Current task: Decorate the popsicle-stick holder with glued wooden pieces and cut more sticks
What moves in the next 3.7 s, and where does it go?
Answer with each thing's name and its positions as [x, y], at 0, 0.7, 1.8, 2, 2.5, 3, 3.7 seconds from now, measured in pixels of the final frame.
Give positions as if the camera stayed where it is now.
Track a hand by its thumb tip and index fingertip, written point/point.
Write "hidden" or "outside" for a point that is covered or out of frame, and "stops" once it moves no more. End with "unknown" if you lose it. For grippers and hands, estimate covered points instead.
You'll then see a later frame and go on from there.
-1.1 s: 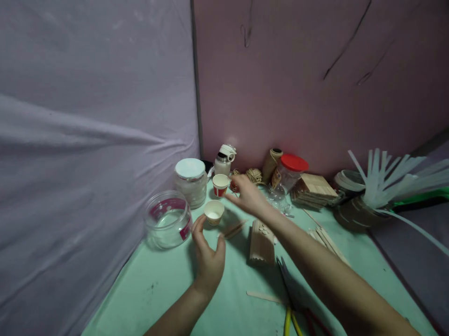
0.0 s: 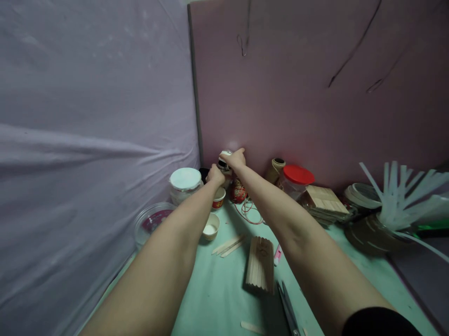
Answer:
white thermos bottle: [224, 174] [236, 176] [201, 256] [200, 257] [199, 261] [199, 261] [200, 258]
white thermos lid with straw: [226, 156] [250, 115] [229, 178] [233, 173] [234, 179] stops
left hand: [232, 176]/[220, 167] [246, 185]/[228, 159] [212, 252]/[198, 231] [211, 252]/[196, 231] [213, 253]/[198, 233] [217, 248]/[208, 231] [218, 246]/[208, 230]
right hand: [221, 154]/[236, 149] [246, 114]/[264, 104] [226, 180]/[235, 168] [231, 174]/[241, 164] [230, 182]/[242, 169] [230, 187]/[243, 171] [230, 188]/[242, 172]

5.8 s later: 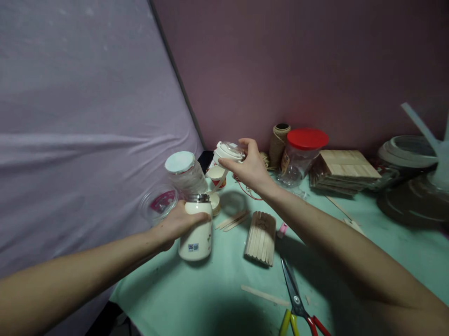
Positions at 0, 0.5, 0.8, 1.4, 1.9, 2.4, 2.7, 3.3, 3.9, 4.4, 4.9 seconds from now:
beige paper cup: [215, 203] [215, 203] [215, 203] [215, 203] [215, 203] [215, 203] [215, 203] [215, 203] [215, 203] [209, 204] [216, 253]
white thermos bottle: hidden [199, 223] [203, 224] [220, 216] [231, 158] [223, 137] [221, 149] stops
white thermos lid with straw: [229, 153] [233, 152] [237, 144] [213, 197] [226, 127] [219, 111] [216, 130] [216, 133] stops
right hand: [220, 160]/[237, 140] [221, 159]/[241, 141] [225, 152]/[247, 134] [193, 221]/[205, 180] [203, 136]/[224, 115] [228, 95]/[245, 83] [259, 118]/[268, 111] [315, 120]/[322, 112] [325, 191]/[327, 173] outside outside

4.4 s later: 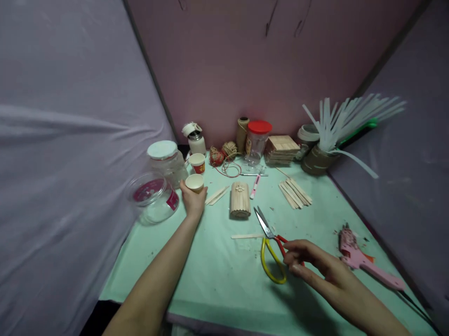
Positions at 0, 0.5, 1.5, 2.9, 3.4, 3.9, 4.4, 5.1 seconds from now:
beige paper cup: [194, 186] [209, 218] [216, 224] stops
wooden popsicle stick: [248, 236] [248, 236] [233, 219] [221, 228] [221, 228] [221, 228] [221, 223] [221, 216]
wooden popsicle stick: hidden hidden hidden hidden [288, 191] [269, 184] [212, 221] hidden
left hand: [206, 187]/[185, 178] [221, 222]/[204, 207] [225, 231]/[208, 212] [208, 201]/[210, 199] [205, 200]/[207, 199] [208, 202]/[210, 202] [204, 199]/[209, 203] [209, 220]/[212, 200]
right hand: [292, 263]/[282, 250] [293, 244]/[291, 239] [239, 220]/[239, 224] [294, 195]/[295, 195] [296, 201]/[296, 201] [278, 196]/[281, 203] [222, 216]/[223, 220] [254, 214]/[251, 211]

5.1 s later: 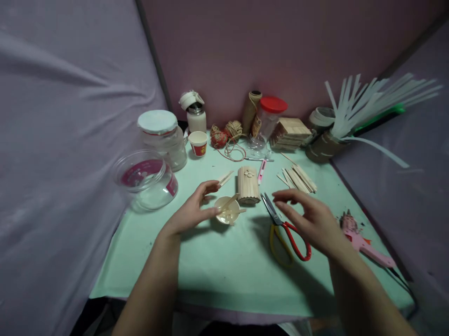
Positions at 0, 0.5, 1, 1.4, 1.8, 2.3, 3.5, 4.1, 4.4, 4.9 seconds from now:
beige paper cup: [227, 211] [217, 205] [199, 166] [203, 165] [208, 163] stops
red and yellow scissors: [283, 230] [283, 230] [283, 230] [283, 230] [283, 230] [283, 230] [324, 226] [330, 233] [327, 262] [308, 265]
wooden popsicle stick: [229, 203] [225, 203] [200, 161] [204, 159] [205, 157] stops
wooden popsicle stick: hidden hidden hidden hidden hidden [200, 159] [283, 239] [291, 237] [288, 234] [287, 242]
left hand: [220, 207]/[221, 185] [224, 216]/[219, 188] [211, 172]/[194, 157] [213, 173]/[190, 155] [216, 164]/[214, 164] [199, 157]/[197, 157] [272, 247]/[265, 250] [308, 237]/[290, 234] [300, 232]/[286, 231] [297, 240]/[288, 232]
right hand: [276, 202]/[270, 198] [260, 224]/[254, 221] [266, 210]/[260, 209] [272, 203]/[266, 202] [279, 210]/[273, 207] [297, 232]/[288, 228] [300, 227]/[306, 229] [313, 235]/[316, 237] [316, 277]/[321, 268] [301, 286]/[309, 274]

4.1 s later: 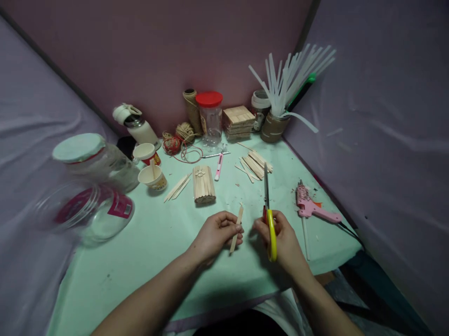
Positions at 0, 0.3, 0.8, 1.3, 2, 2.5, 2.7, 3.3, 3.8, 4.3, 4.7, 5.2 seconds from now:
red and yellow scissors: [268, 215] [274, 242] [261, 250] [261, 247] [260, 246] [258, 246] [257, 246] [257, 248] [258, 250] [255, 249] stops
wooden popsicle stick: [237, 229] [237, 225] [238, 233] [237, 232] [237, 231] [236, 236] [234, 237] stops
left hand: [248, 225]/[239, 225] [244, 222]/[238, 222] [244, 229]/[241, 222] stops
right hand: [252, 222]/[263, 221] [266, 259]/[273, 248] [256, 272]/[263, 257] [257, 271]/[262, 253] [256, 270]/[261, 252] [251, 259]/[261, 260] [249, 250]/[258, 259] [247, 251]/[259, 263] [248, 253]/[259, 264] [245, 250]/[255, 261] [244, 249]/[255, 261] [248, 249]/[259, 260]

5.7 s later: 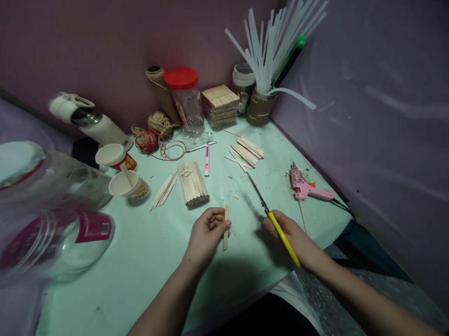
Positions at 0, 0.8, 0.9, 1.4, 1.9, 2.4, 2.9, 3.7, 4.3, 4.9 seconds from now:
red and yellow scissors: [270, 216] [261, 224] [260, 223] [281, 152] [276, 152] [272, 157] [265, 160] [184, 162] [106, 171] [114, 162]
wooden popsicle stick: [127, 175] [127, 175] [127, 175] [127, 175] [127, 175] [122, 173] [78, 170] [98, 183] [93, 188] [100, 183]
wooden popsicle stick: [226, 228] [224, 223] [223, 222] [212, 211] [212, 215] [203, 220] stops
left hand: [233, 220]/[227, 214] [226, 214]/[219, 212] [226, 215]/[219, 211] [209, 215]/[214, 214] [203, 219]/[206, 215] [123, 168]/[123, 164] [54, 166]/[56, 165] [103, 208]/[91, 205] [115, 209]/[108, 202] [114, 193]/[108, 181]
right hand: [258, 220]/[271, 229] [250, 228]/[262, 238] [252, 227]/[263, 237] [278, 147]/[266, 165] [268, 148]/[265, 163] [265, 151]/[261, 169] [256, 156]/[255, 173] [156, 187]/[174, 175] [89, 194]/[112, 179] [90, 189]/[117, 169]

